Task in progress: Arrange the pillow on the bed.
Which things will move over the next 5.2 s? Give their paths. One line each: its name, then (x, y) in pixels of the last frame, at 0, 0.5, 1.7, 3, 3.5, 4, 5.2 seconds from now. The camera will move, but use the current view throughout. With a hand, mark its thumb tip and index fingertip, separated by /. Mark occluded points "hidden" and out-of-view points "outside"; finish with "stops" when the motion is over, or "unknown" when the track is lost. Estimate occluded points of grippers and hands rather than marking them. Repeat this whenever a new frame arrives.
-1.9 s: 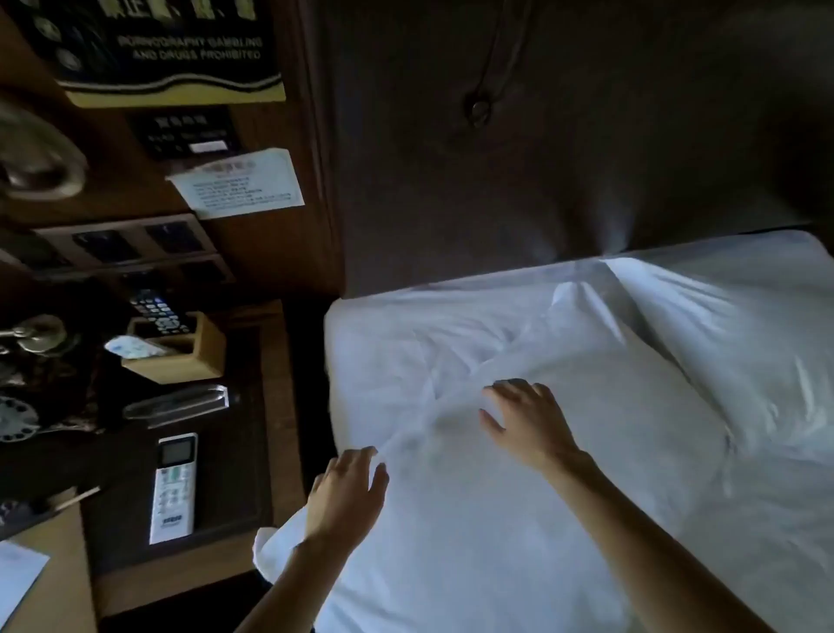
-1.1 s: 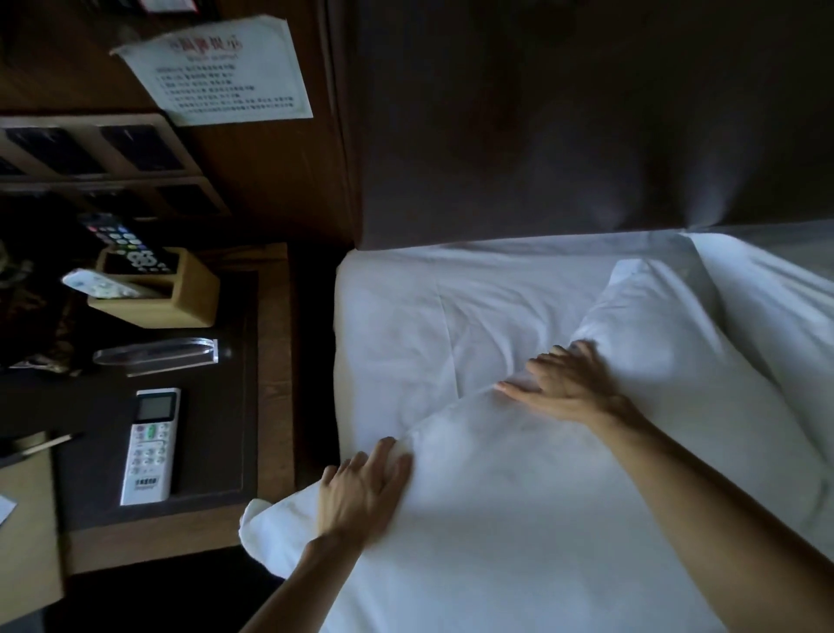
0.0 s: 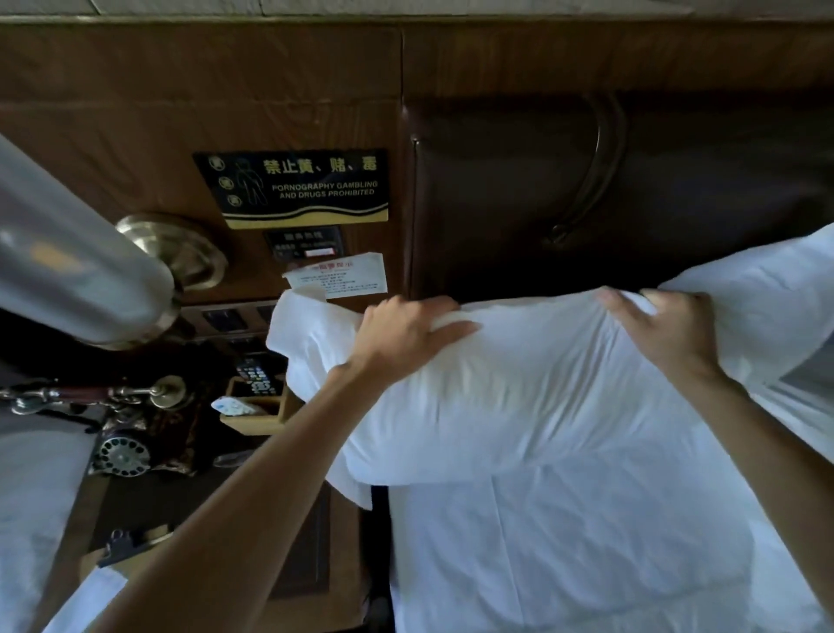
white pillow: (534, 378) (481, 378) (479, 387) (477, 375) (484, 375) (480, 373) (454, 375)
left hand: (475, 322)/(458, 308) (410, 327)/(394, 308) (350, 330)/(354, 285) (484, 428)/(513, 407) (537, 494)/(527, 480) (496, 433)/(503, 436) outside
right hand: (611, 285)/(660, 330) (536, 321)/(570, 331) (648, 324)/(662, 305) (568, 411)/(567, 378) (588, 434)/(586, 448) (615, 420)/(612, 439) outside

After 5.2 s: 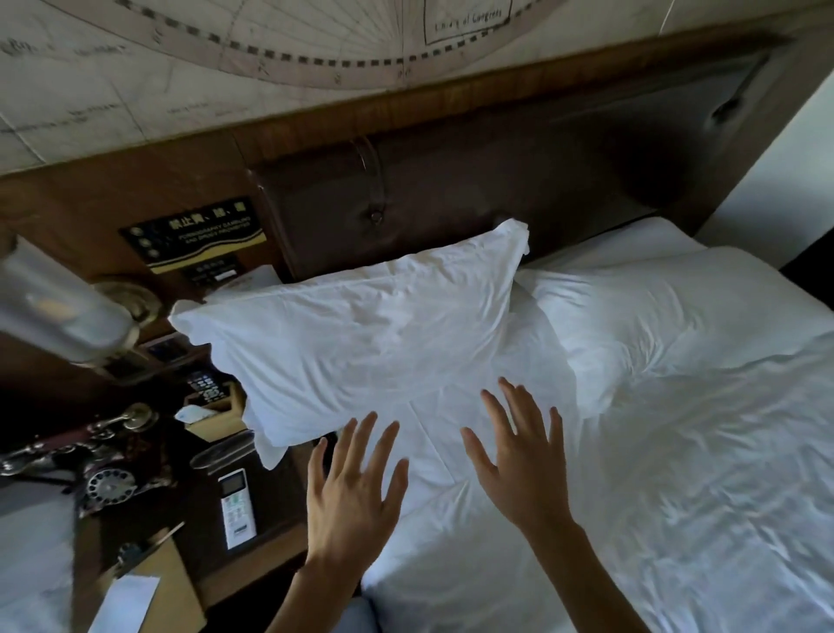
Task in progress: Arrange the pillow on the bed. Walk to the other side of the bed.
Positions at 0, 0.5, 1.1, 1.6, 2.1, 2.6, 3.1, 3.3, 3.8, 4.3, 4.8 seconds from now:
left hand: (401, 465)/(393, 426) (385, 480)/(386, 467) outside outside unknown
right hand: (470, 432)/(489, 398) (470, 506)/(494, 507) outside unknown

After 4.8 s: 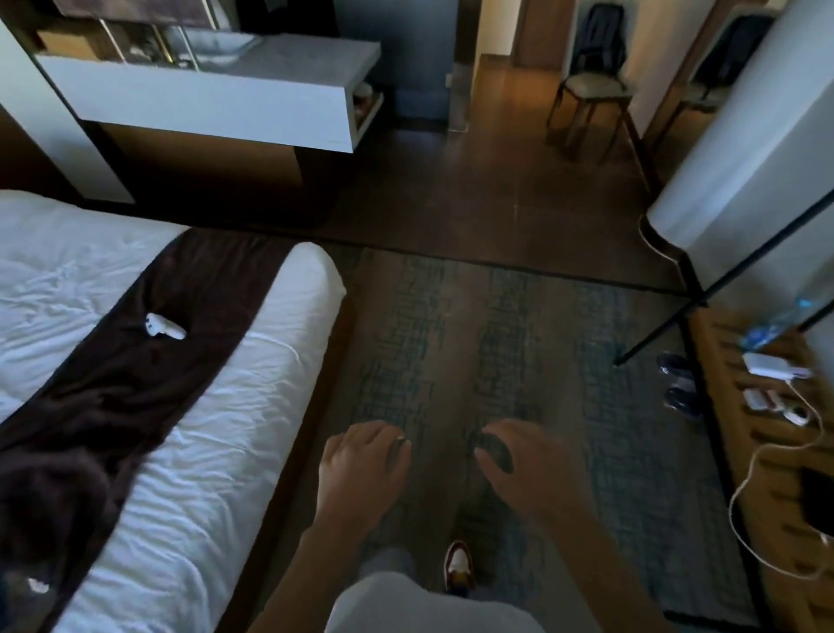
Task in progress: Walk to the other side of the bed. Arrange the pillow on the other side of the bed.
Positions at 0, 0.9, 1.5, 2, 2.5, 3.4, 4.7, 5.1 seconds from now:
left hand: (399, 446)/(399, 451) (385, 191)/(385, 201) (327, 123)/(325, 133) (253, 111)/(250, 116) (143, 92)/(143, 99) outside outside outside
right hand: (477, 449)/(484, 433) (418, 174)/(416, 180) (343, 106)/(338, 113) (259, 94)/(254, 99) (151, 78)/(150, 87) outside outside outside

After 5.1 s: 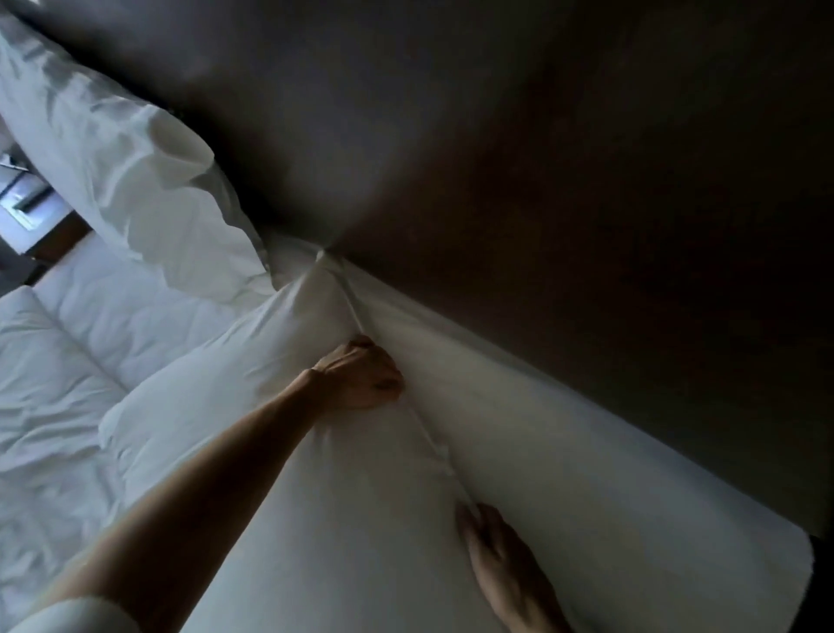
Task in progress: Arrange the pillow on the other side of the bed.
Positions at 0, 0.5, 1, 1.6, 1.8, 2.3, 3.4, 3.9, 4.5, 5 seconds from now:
white pillow: (319, 476) (317, 479) (287, 526) (541, 518) (555, 510) (549, 502) (579, 504) (571, 507) (545, 465) (543, 454)
left hand: (400, 386)/(399, 387) (394, 386)/(373, 389) (299, 328)/(270, 365) (415, 260)/(370, 311) (433, 268)/(412, 286) (368, 338)/(377, 292) (509, 464)/(550, 413) (355, 326)/(365, 272) (358, 382)/(371, 337) (439, 469)/(467, 436)
right hand: (463, 505)/(472, 497) (441, 503)/(468, 522) (407, 578)/(460, 584) (703, 455)/(821, 484) (731, 494)/(797, 496) (803, 613)/outside (669, 589)/(682, 509) outside (778, 626)/(816, 563) (586, 589)/(601, 534)

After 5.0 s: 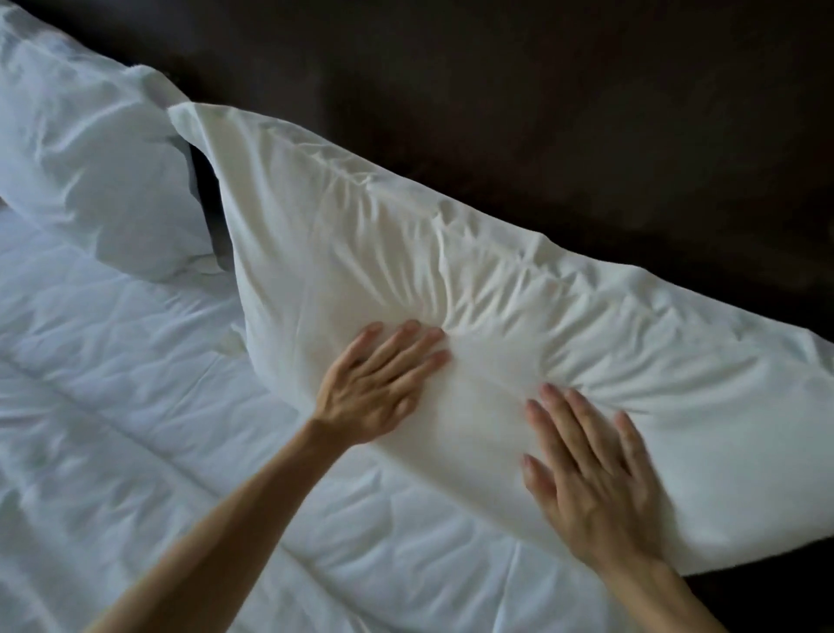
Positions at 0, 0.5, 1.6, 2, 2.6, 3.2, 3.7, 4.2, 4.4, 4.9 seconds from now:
white pillow: (495, 359) (527, 379) hidden hidden hidden (433, 306) (444, 337) stops
left hand: (411, 379)/(437, 341) (292, 294)/(321, 296) unknown
right hand: (535, 451)/(544, 395) (762, 476)/(747, 484) unknown

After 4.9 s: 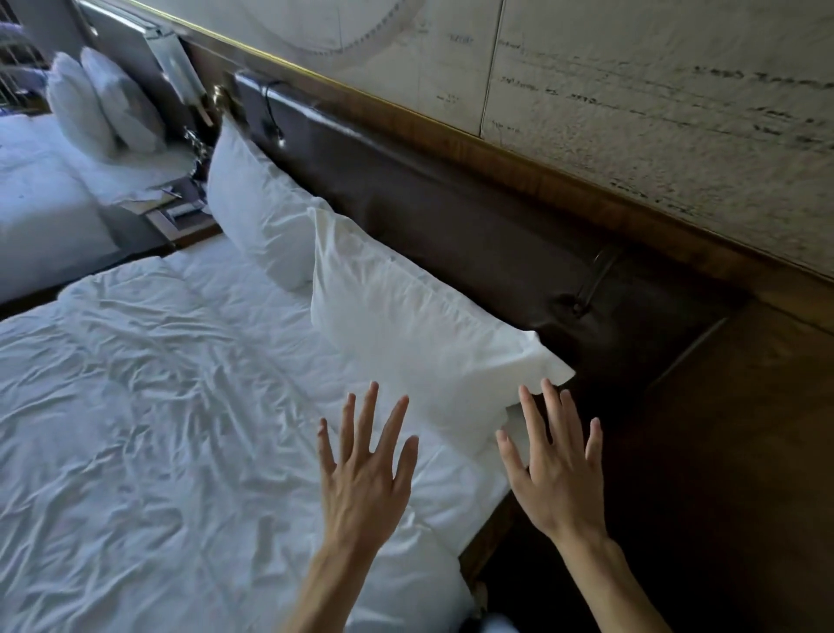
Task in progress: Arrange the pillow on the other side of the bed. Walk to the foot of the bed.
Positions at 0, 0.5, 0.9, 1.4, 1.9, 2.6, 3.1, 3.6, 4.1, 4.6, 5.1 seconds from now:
left hand: (410, 441)/(401, 400) (377, 470)/(369, 462) outside outside unknown
right hand: (504, 437)/(525, 392) (464, 429)/(469, 417) (406, 556)/(402, 539) outside unknown

